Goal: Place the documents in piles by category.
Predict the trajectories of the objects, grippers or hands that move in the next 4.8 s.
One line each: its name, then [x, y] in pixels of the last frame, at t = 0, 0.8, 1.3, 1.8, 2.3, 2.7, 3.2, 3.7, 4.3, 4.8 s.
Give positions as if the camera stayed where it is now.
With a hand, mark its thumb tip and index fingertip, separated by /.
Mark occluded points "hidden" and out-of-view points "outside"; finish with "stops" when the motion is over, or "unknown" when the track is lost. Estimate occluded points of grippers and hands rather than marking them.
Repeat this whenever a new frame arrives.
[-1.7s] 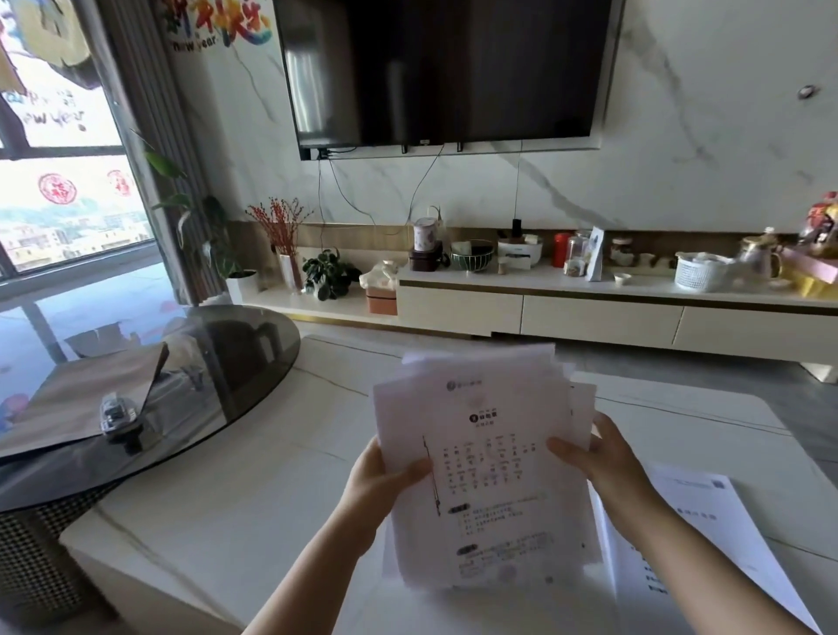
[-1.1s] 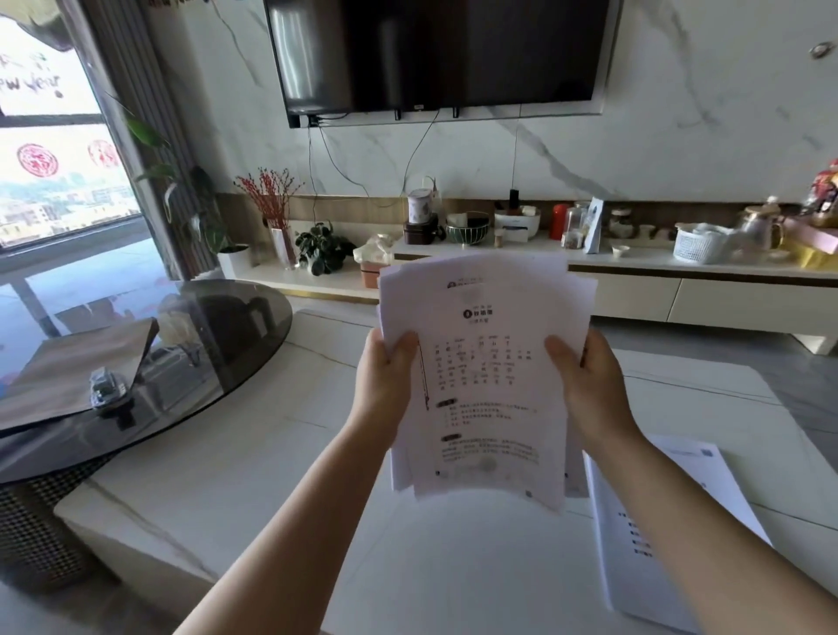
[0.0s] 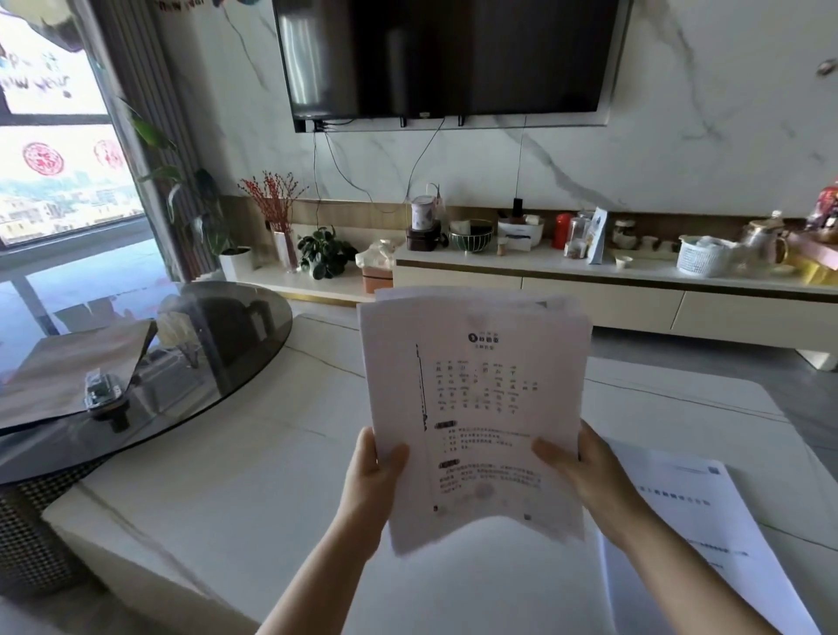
stack of printed worksheets: [475, 414] [473, 456] [465, 453] [478, 457] [480, 588] [485, 555] stops
worksheet with poem and margin line: [475, 416] [474, 456] [467, 452] [479, 456] [483, 583] [484, 584] [480, 564] [484, 567] [430, 549] [388, 539]
left hand: [407, 448]/[402, 431] [419, 449]/[408, 443] [422, 478]/[419, 452] [422, 492]/[422, 480] [437, 548]/[428, 514] [485, 536]/[482, 507] [501, 543]/[497, 511] [490, 513]/[493, 527] [365, 522]/[350, 494] [454, 545]/[428, 494]
right hand: [529, 441]/[526, 417] [521, 463]/[522, 439] [515, 477]/[515, 452] [520, 507]/[518, 478] [513, 619]/[515, 603] [547, 547]/[555, 519] [520, 522]/[534, 482] [538, 557]/[537, 547] [497, 526]/[496, 517] [506, 541]/[529, 518]

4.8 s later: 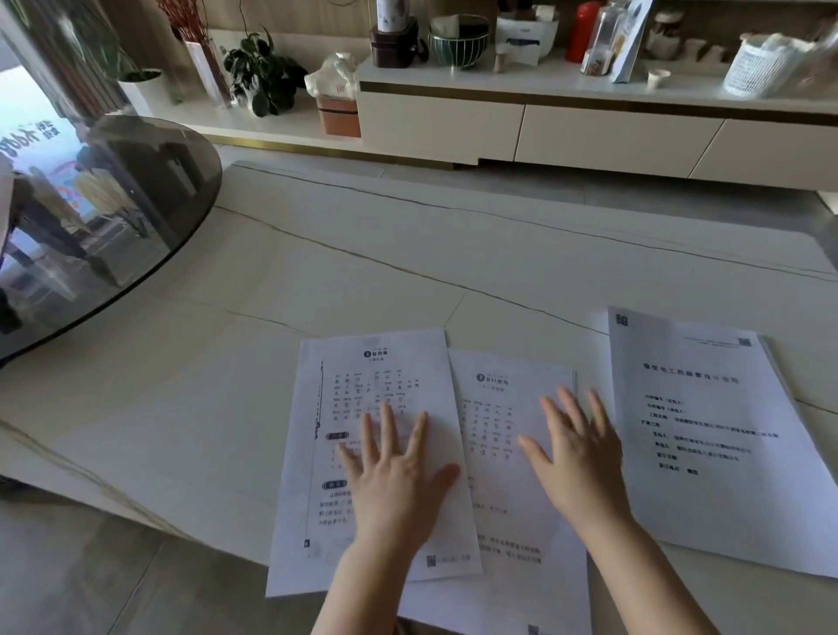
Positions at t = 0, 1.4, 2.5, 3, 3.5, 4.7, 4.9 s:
worksheet with poem and margin line: [373, 452] [240, 566] stops
creased poem worksheet: [498, 484] [516, 461] [357, 443] [333, 434] [336, 437] [312, 431] [310, 429]
poem worksheet with dark corner: hidden hidden [485, 483] [485, 483] [485, 483] [485, 461] [534, 432]
left hand: [455, 455]/[420, 398] [447, 459]/[410, 403] [259, 439]/[253, 423] [440, 481]/[403, 415] [441, 481]/[404, 411] [385, 442]/[356, 403] [374, 432]/[363, 416]
right hand: [515, 442]/[541, 414] [540, 439]/[553, 429] [437, 427]/[447, 409] [498, 415]/[508, 399] [514, 421]/[539, 428] [543, 433]/[556, 439] [597, 404]/[610, 441]

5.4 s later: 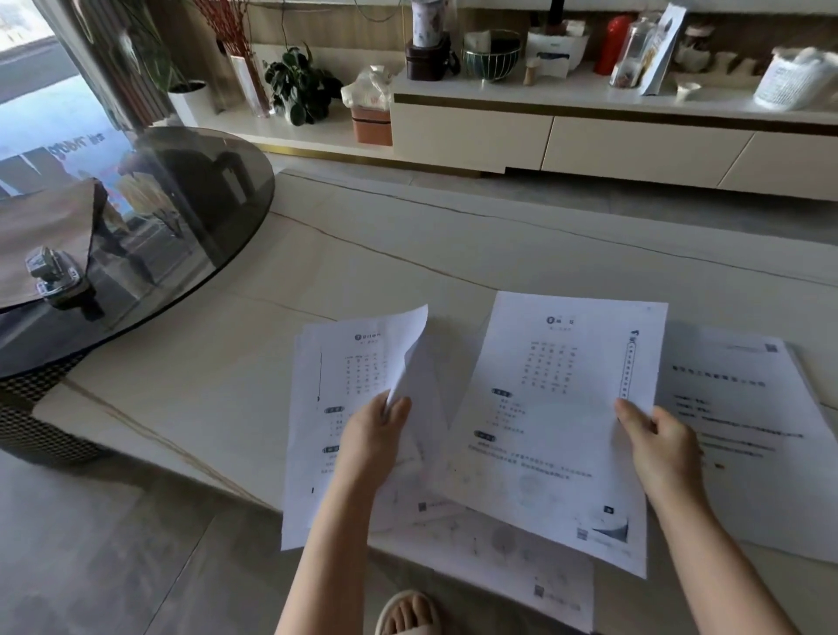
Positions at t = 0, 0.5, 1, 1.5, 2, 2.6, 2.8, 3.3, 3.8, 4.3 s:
creased poem worksheet: [356, 419] [323, 401] [347, 420] [347, 416] [341, 421] [317, 401] [312, 402] stops
poem worksheet with dark corner: [553, 419] [419, 410] [432, 391] [432, 391] [427, 367] [366, 334] [383, 337] [386, 353] stops
illustrated poem worksheet: hidden [514, 461] [514, 461] [507, 462] [509, 457] [414, 428] [402, 425] [393, 410] [410, 368] [410, 368]
left hand: [405, 397]/[409, 409] [377, 379]/[374, 401] [424, 444]/[393, 399] [468, 451]/[420, 395] [399, 428]/[399, 443] [331, 393]/[355, 374] [349, 395]/[366, 387] [372, 419]/[384, 400] [437, 416]/[433, 393] [484, 470]/[470, 406]
right hand: [614, 401]/[624, 432] [444, 376]/[442, 394] [515, 407]/[511, 398] [533, 442]/[564, 431] [562, 435]/[611, 392] [460, 380]/[462, 392] [440, 381]/[433, 387] [410, 393]/[392, 367] [522, 413]/[524, 379] [543, 426]/[574, 443]

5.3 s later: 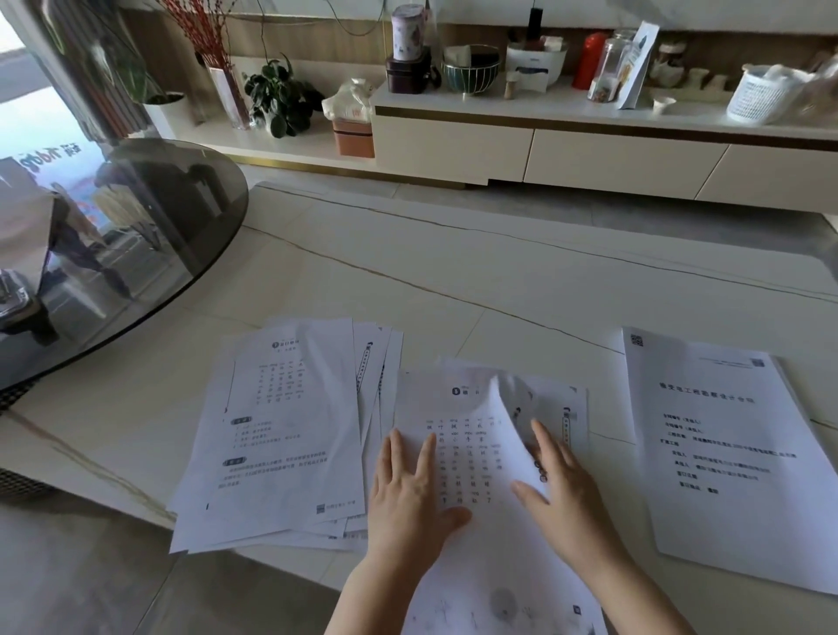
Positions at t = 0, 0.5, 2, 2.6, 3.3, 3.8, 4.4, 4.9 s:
worksheet with long poem: [484, 504] [504, 491] [297, 425] [302, 431] [313, 428] [307, 429] [345, 424] [343, 423]
illustrated poem worksheet: hidden hidden [488, 491] [488, 491] [447, 517] [466, 503] [500, 493] [504, 489]
left hand: [468, 495]/[426, 418] [418, 443]/[372, 414] [333, 438]/[314, 405] [395, 474]/[353, 424] [366, 455]/[370, 476] [371, 455]/[371, 458] [437, 481]/[412, 433] [439, 478]/[413, 431]
right hand: [512, 476]/[534, 413] [556, 445]/[585, 386] [374, 408]/[354, 411] [526, 464]/[568, 413] [518, 457]/[562, 415] [509, 463]/[564, 423] [547, 454]/[591, 420] [534, 464]/[571, 419]

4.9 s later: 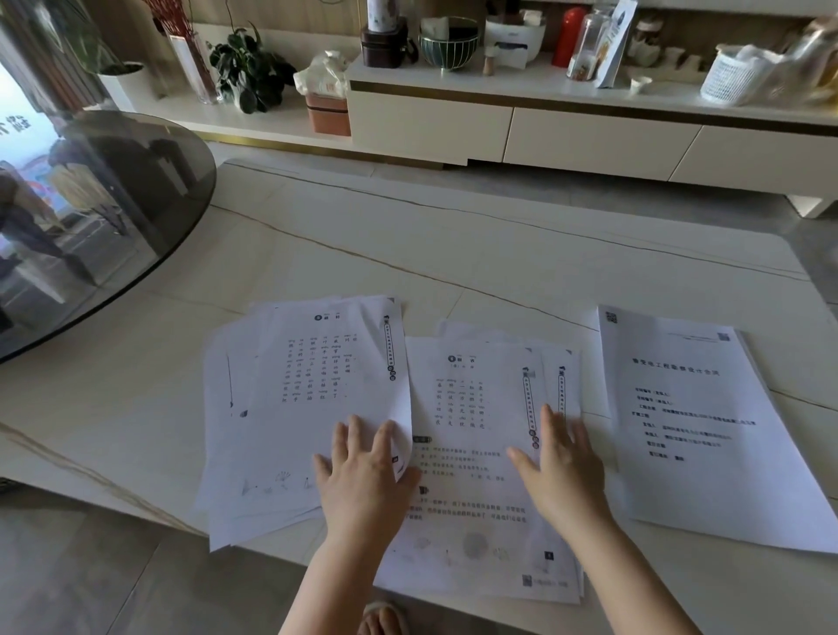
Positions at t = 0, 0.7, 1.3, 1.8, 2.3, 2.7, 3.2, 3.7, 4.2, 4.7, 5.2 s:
worksheet with long poem: [321, 406] [310, 409] [266, 364] [263, 394] [243, 383] stops
illustrated poem worksheet: [482, 465] [488, 438] [420, 370] [348, 400] [368, 398] [368, 398] [368, 398] [368, 398] hidden hidden hidden
worksheet with uneven verse lines: [560, 412] [560, 412] [560, 412] [560, 412] [560, 412] [560, 412] [535, 419] [510, 399] [337, 391] [289, 425] [321, 431]
left hand: [418, 457]/[392, 412] [370, 443]/[374, 460] [278, 378]/[284, 358] [316, 428]/[332, 427] [449, 440]/[449, 396] [500, 481]/[482, 416] [518, 462]/[501, 424] [419, 413]/[399, 377] [309, 404]/[273, 375] [363, 422]/[352, 397] [442, 430]/[437, 403]
right hand: [511, 440]/[547, 395] [543, 419]/[539, 402] [489, 354]/[480, 352] [381, 391]/[364, 397] [525, 438]/[520, 412] [541, 479]/[562, 431] [587, 421]/[608, 444] [576, 392]/[579, 414] [422, 386]/[420, 381] [409, 405]/[401, 395] [540, 468]/[558, 426]

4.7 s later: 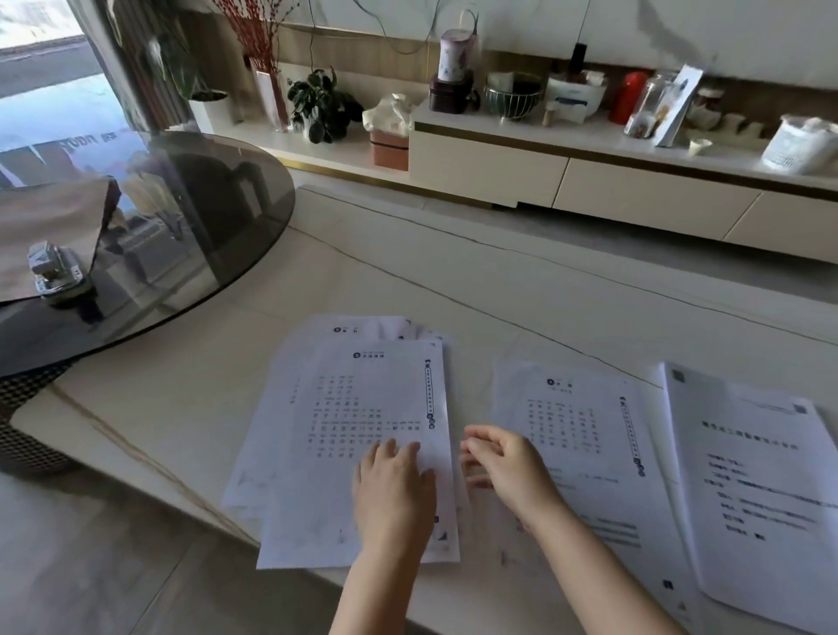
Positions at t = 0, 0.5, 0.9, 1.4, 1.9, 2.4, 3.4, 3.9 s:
worksheet with uneven verse lines: [367, 448] [398, 458] [398, 458] [398, 458] [398, 458] [398, 458] [331, 441] [341, 448]
poem worksheet with notes: [583, 478] [583, 478] [581, 492] [563, 465] [530, 456] [553, 444] [423, 408] [432, 404]
left hand: [425, 452]/[413, 425] [504, 471]/[498, 443] [517, 478]/[509, 472] [494, 452]/[495, 466] [453, 435]/[459, 443] [477, 512]/[422, 432] [394, 428]/[383, 428] [410, 465]/[381, 423]
right hand: [470, 441]/[462, 430] [599, 526]/[619, 483] [596, 503]/[612, 457] [614, 517]/[639, 484] [599, 483]/[610, 456] [631, 490]/[632, 479] [479, 433]/[463, 430] [548, 480]/[545, 461]

